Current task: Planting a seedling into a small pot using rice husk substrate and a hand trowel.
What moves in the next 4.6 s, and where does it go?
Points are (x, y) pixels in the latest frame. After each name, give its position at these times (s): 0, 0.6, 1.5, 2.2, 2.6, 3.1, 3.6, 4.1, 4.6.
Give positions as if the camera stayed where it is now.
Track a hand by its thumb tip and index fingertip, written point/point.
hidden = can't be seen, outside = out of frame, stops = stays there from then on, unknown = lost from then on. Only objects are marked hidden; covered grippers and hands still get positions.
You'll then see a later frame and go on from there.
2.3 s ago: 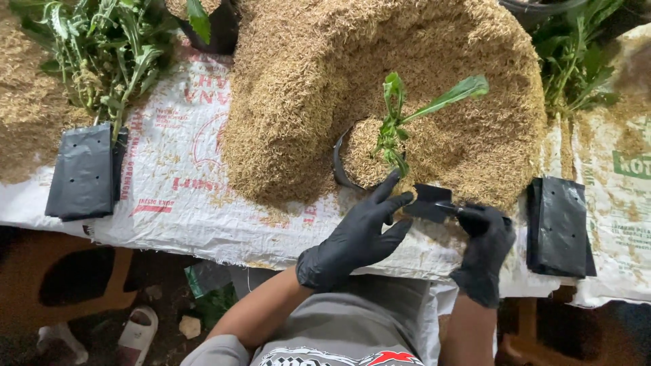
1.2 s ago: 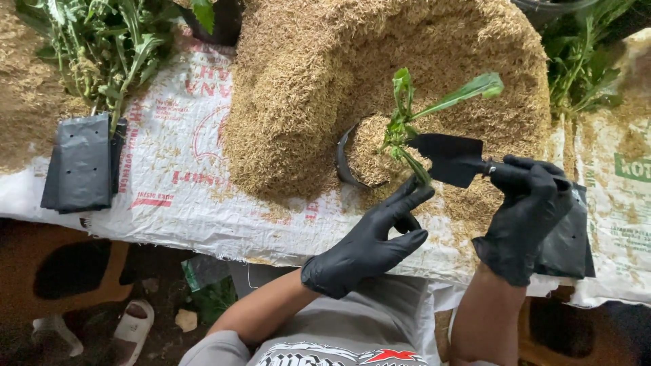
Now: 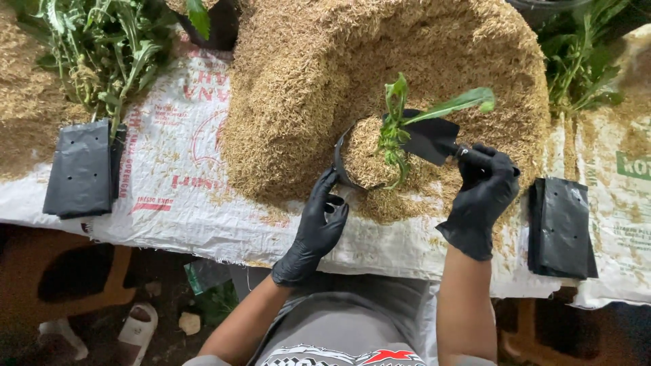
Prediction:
black hand trowel: (448, 146) (453, 163) (436, 180) (448, 160) (428, 142) (504, 190) (481, 181) (444, 132) (450, 117)
right hand: (495, 155)/(486, 155) (502, 170)/(494, 168) (492, 178)/(486, 180) (510, 157)/(501, 160) (478, 139)/(475, 142) (553, 193)/(556, 192) (531, 193)/(525, 184) (506, 134)/(503, 127) (509, 121)/(497, 115)

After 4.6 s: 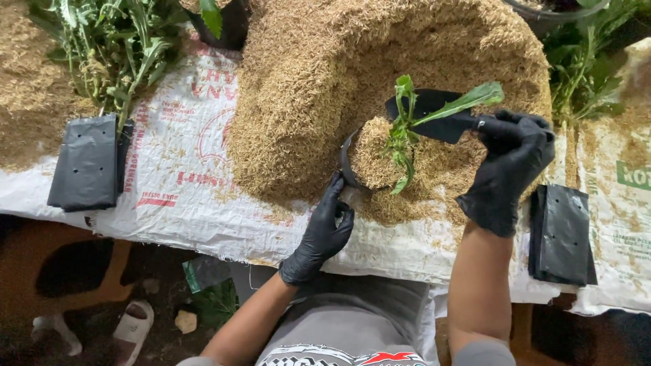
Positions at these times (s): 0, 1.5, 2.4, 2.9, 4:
black hand trowel: (458, 120) (429, 143) (447, 140) (503, 178) (386, 236)
left hand: (348, 210)/(344, 180) (350, 212)/(345, 179) (350, 211)/(345, 178) (349, 212)/(343, 180) (341, 134)/(357, 123)
right hand: (516, 125)/(505, 119) (483, 137)/(479, 138) (494, 140)/(487, 140) (561, 191)/(546, 188) (408, 192)/(397, 186)

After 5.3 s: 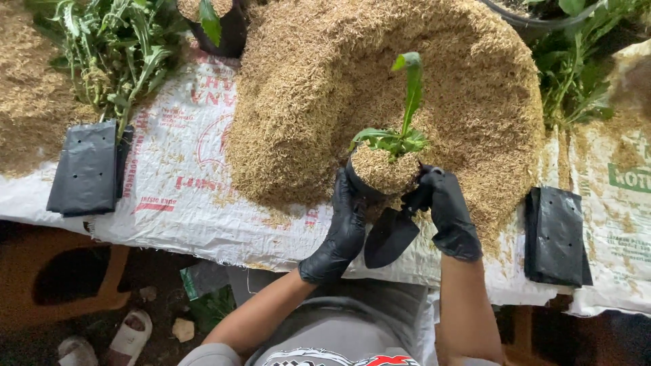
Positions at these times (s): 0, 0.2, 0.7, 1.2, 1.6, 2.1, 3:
black hand trowel: (401, 222) (405, 224) (502, 211) (462, 193) (465, 190) (477, 185) (489, 171)
left hand: (365, 201)/(343, 169) (366, 202)/(346, 168) (336, 207)/(331, 179) (343, 211)/(333, 183) stops
right hand: (420, 178)/(414, 180) (425, 185)/(417, 175) (541, 207)/(539, 203) (503, 204)/(498, 205) (506, 199)/(494, 197) (540, 187)/(521, 180) (560, 150)/(530, 162)

